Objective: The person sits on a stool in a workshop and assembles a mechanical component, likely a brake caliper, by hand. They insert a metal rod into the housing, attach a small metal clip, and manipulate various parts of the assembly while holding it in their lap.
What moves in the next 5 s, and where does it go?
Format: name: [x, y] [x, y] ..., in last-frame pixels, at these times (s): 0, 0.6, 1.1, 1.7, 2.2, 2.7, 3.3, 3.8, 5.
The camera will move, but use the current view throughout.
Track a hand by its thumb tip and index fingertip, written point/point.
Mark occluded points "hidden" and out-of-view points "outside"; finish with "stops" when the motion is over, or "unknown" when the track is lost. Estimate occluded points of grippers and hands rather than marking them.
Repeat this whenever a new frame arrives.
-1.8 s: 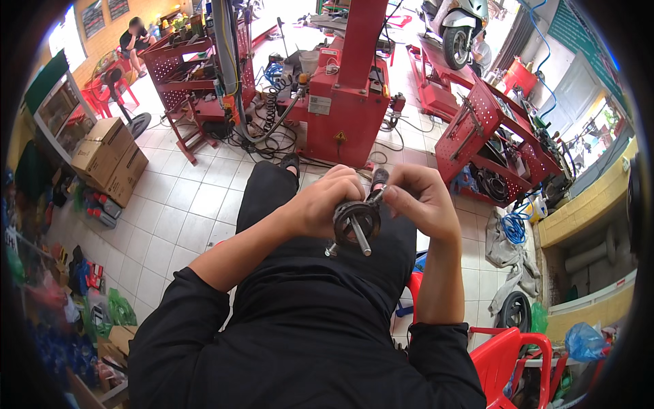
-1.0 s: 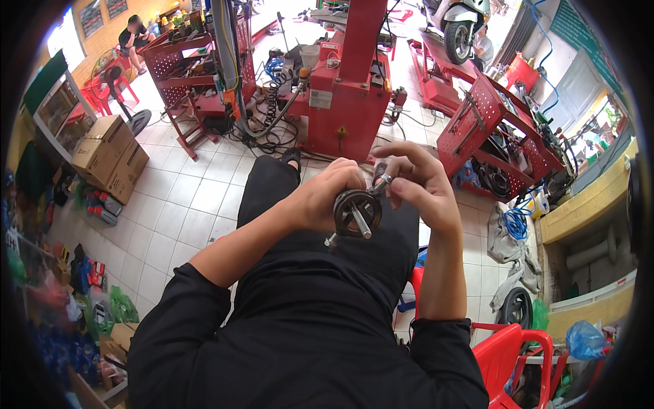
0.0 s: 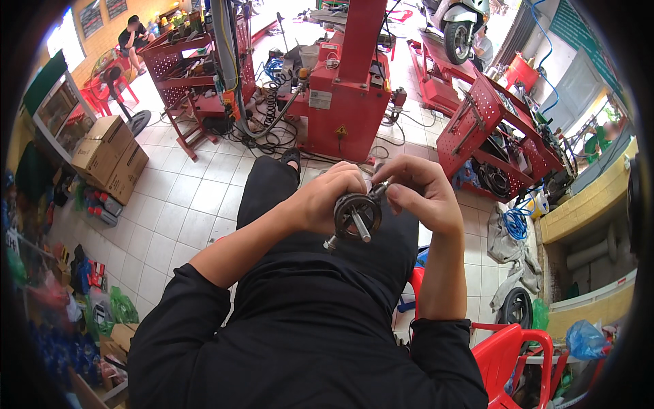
metal hub assembly with rod, side bolts and sprocket: [357, 215] [357, 213] [349, 198] [344, 195] [343, 196] [342, 192] [343, 192] [353, 163] [320, 157]
left hand: [359, 228]/[357, 197] [358, 236]/[361, 200] [356, 232]/[367, 192] [347, 232]/[359, 192] [336, 222]/[350, 178] [337, 222]/[355, 181] [342, 221]/[358, 177] [361, 183]/[349, 146] [295, 173]/[328, 145]
right hand: [390, 186]/[382, 184] [388, 186]/[376, 175] [382, 188]/[373, 177] [377, 173]/[379, 185] [371, 171]/[377, 187] [373, 207]/[359, 170] [352, 221]/[346, 182] [351, 185]/[366, 147] [339, 185]/[350, 182]

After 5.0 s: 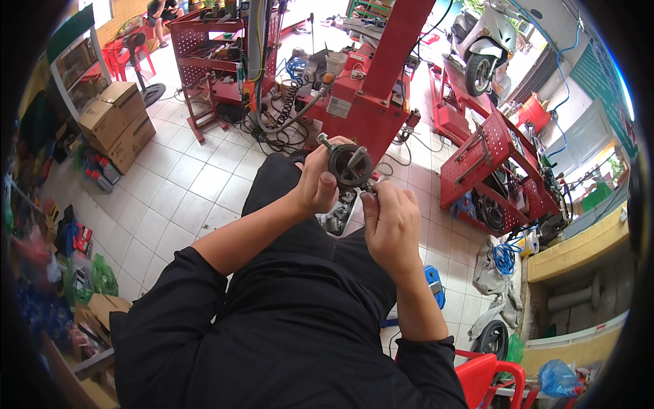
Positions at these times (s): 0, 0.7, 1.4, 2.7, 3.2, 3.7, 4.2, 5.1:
metal hub assembly with rod, side bolts and sprocket: [349, 166] [343, 172] [343, 172] [345, 179] [357, 198] [366, 193] [371, 198] [355, 171]
left hand: [327, 177]/[356, 155] [323, 194]/[350, 163] [327, 203]/[348, 161] [326, 215]/[350, 166] [352, 217]/[361, 183] [363, 207]/[367, 182] [372, 209]/[377, 184] [357, 178]/[363, 164]
right hand: [362, 196]/[373, 195] [356, 202]/[364, 206] [356, 203]/[371, 195] [365, 207]/[369, 207] [360, 219]/[369, 195] [366, 207]/[375, 189] [382, 200]/[399, 171] [381, 201]/[376, 200]

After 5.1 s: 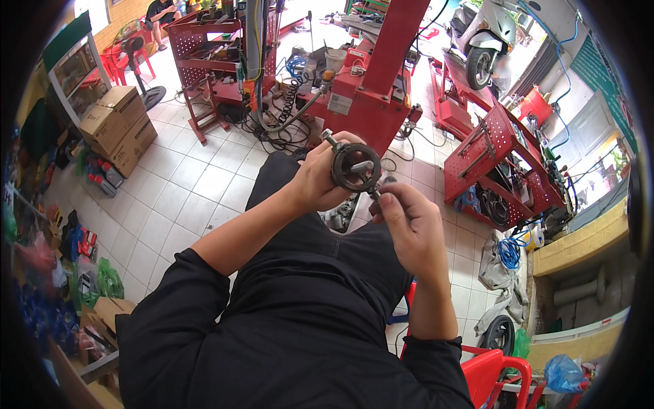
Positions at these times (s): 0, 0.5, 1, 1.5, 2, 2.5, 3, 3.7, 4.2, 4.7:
metal hub assembly with rod, side bolts and sprocket: [356, 168] [357, 169] [358, 173] [371, 188] [372, 189] [364, 181] [357, 170] [360, 157] [370, 164] [369, 180]
left hand: [357, 175]/[363, 160] [361, 176]/[363, 161] [364, 177]/[364, 164] [365, 201]/[375, 174] [368, 203]/[376, 176] [364, 188]/[369, 172] [359, 176]/[363, 161] [361, 172]/[364, 151] [373, 184]/[374, 160] [366, 198]/[375, 170]
right hand: [382, 198]/[377, 197] [371, 206]/[381, 195] [368, 213]/[383, 197] [384, 205]/[394, 184] [387, 203]/[398, 185] [391, 222]/[406, 212] [370, 217]/[387, 213] [375, 194]/[389, 193] [382, 189]/[394, 193] [391, 197]/[386, 201]

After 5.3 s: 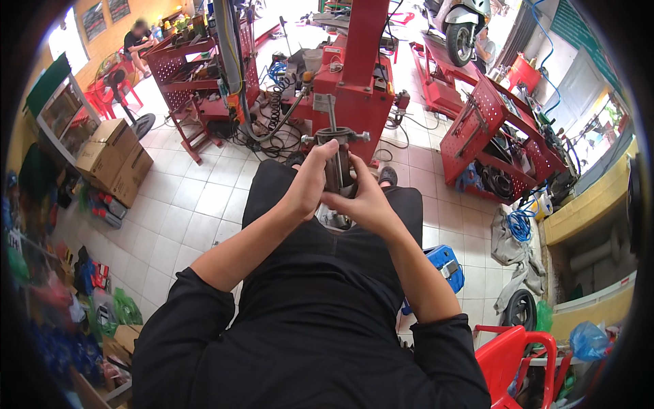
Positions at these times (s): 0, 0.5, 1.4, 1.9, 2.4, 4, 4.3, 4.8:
metal hub assembly with rod, side bolts and sprocket: [336, 158] [356, 153] [354, 155] [357, 153] [362, 154] [357, 175] stops
left hand: [327, 139]/[351, 147] [309, 111]/[324, 137] [320, 124]/[318, 142] [325, 127]/[329, 127] [328, 137]/[331, 124] [349, 171]/[360, 148] [346, 171]/[351, 152] [347, 176]/[356, 146]
right hand: [323, 198]/[339, 155] [338, 192]/[344, 153] [339, 191]/[345, 159] [342, 188]/[350, 153] [348, 189]/[346, 158] [349, 182]/[360, 150] stops

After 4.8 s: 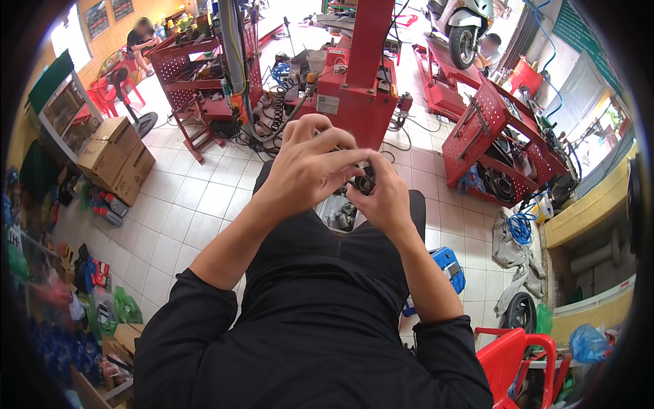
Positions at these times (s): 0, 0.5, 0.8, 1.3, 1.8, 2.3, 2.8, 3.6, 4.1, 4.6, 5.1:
metal hub assembly with rod, side bolts and sprocket: [363, 178] [370, 177] [378, 186] [378, 193] [376, 191] [363, 181] [359, 168] [365, 177] stops
left hand: [355, 178]/[365, 148] [359, 210]/[366, 138] [371, 223]/[382, 158] [372, 214]/[385, 184] [372, 213]/[385, 176] [370, 207]/[372, 150] [366, 192]/[365, 142] [373, 193]/[372, 151] [372, 191]/[373, 144] [368, 192]/[370, 142] [361, 191]/[367, 139]
right hand: [353, 187]/[365, 153] [350, 198]/[366, 158] [345, 205]/[366, 160] [348, 210]/[364, 162] [350, 206]/[362, 161] [361, 209]/[368, 157] [393, 179]/[399, 171] [394, 174]/[396, 179] [399, 168]/[397, 177] stops

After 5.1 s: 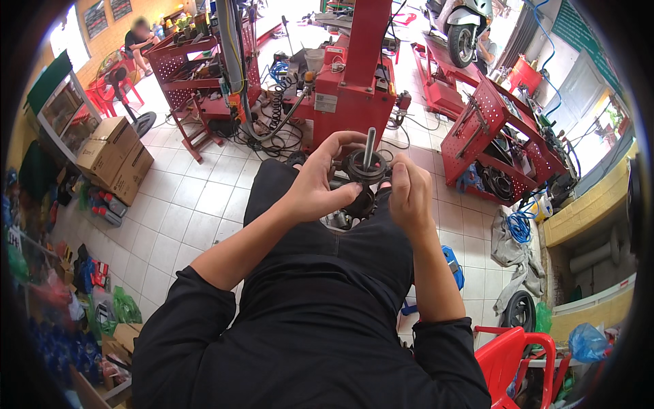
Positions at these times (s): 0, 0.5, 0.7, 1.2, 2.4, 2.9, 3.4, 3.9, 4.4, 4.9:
metal hub assembly with rod, side bolts and sprocket: [365, 174] [365, 174] [365, 174] [364, 175] [349, 159] [334, 160] [323, 158] stops
left hand: [358, 189]/[364, 137] [363, 187]/[364, 139] [360, 187]/[362, 136] [362, 191]/[362, 136] [349, 138]/[354, 145] [339, 157]/[334, 152] [329, 149]/[321, 153] [320, 146]/[317, 155] stops
right hand: [396, 164]/[393, 174] [397, 165]/[394, 175] [396, 165]/[394, 176] [395, 165]/[393, 176] [362, 134]/[360, 148] [344, 156]/[341, 165] [331, 230]/[331, 230] [327, 231]/[329, 234] [322, 229]/[323, 233] [324, 222]/[326, 222]

